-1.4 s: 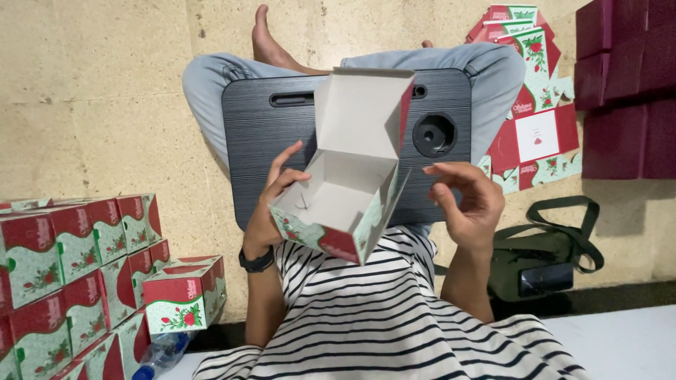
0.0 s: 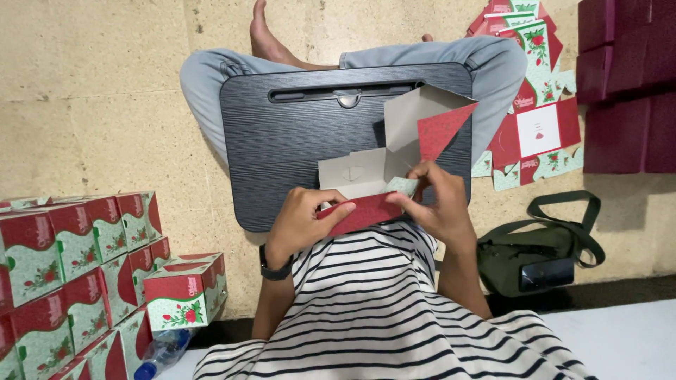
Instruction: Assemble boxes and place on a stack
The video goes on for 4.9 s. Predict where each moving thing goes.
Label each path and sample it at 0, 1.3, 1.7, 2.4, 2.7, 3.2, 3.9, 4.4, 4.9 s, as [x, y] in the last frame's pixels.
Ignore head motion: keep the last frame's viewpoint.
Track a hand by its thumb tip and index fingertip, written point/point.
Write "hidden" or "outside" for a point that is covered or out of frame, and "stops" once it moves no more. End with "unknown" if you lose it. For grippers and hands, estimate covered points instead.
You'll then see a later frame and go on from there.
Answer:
red and green floral cardboard box: [382, 179] [387, 180] [372, 189] [376, 183] [376, 182] [368, 184] [376, 155] [366, 146] [361, 145]
left hand: [353, 205]/[353, 210] [354, 193]/[359, 194] [357, 194]/[359, 196] [310, 176]/[319, 186] [299, 176]/[315, 184] [346, 190]/[325, 184] [311, 200]/[319, 188] [320, 186]/[317, 180] [333, 169]/[320, 168]
right hand: [389, 196]/[410, 184] [384, 183]/[398, 175] [375, 193]/[373, 187] [391, 186]/[393, 180] [392, 180]/[393, 177] [384, 200]/[386, 197] [392, 197]/[392, 202] [384, 181]/[383, 176] [394, 164]/[404, 160]

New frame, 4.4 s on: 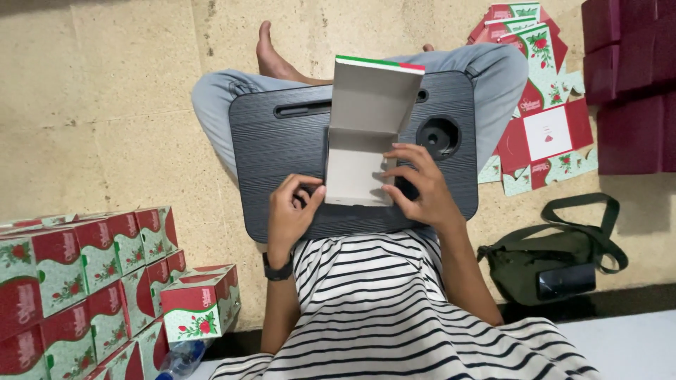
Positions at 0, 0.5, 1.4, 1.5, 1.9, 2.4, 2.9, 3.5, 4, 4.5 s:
red and green floral cardboard box: [363, 148] [361, 148] [362, 153] [362, 154] [368, 166] [368, 158] [370, 156] [360, 177] [362, 175] [366, 177]
left hand: [323, 190]/[320, 183] [335, 172]/[323, 172] [298, 118]/[301, 100] [311, 109]/[315, 93] [331, 174]/[334, 148] [334, 163]/[328, 134] [338, 170]/[336, 137] [329, 165]/[327, 139] [335, 189]/[331, 153] [335, 195]/[334, 162]
right hand: [384, 182]/[383, 177] [395, 166]/[404, 161] [428, 106]/[416, 90] [415, 108]/[406, 86] [402, 161]/[399, 141] [396, 156]/[401, 126] [404, 158]/[404, 126] [413, 166]/[400, 144] [397, 177]/[395, 148] [394, 176]/[395, 152]

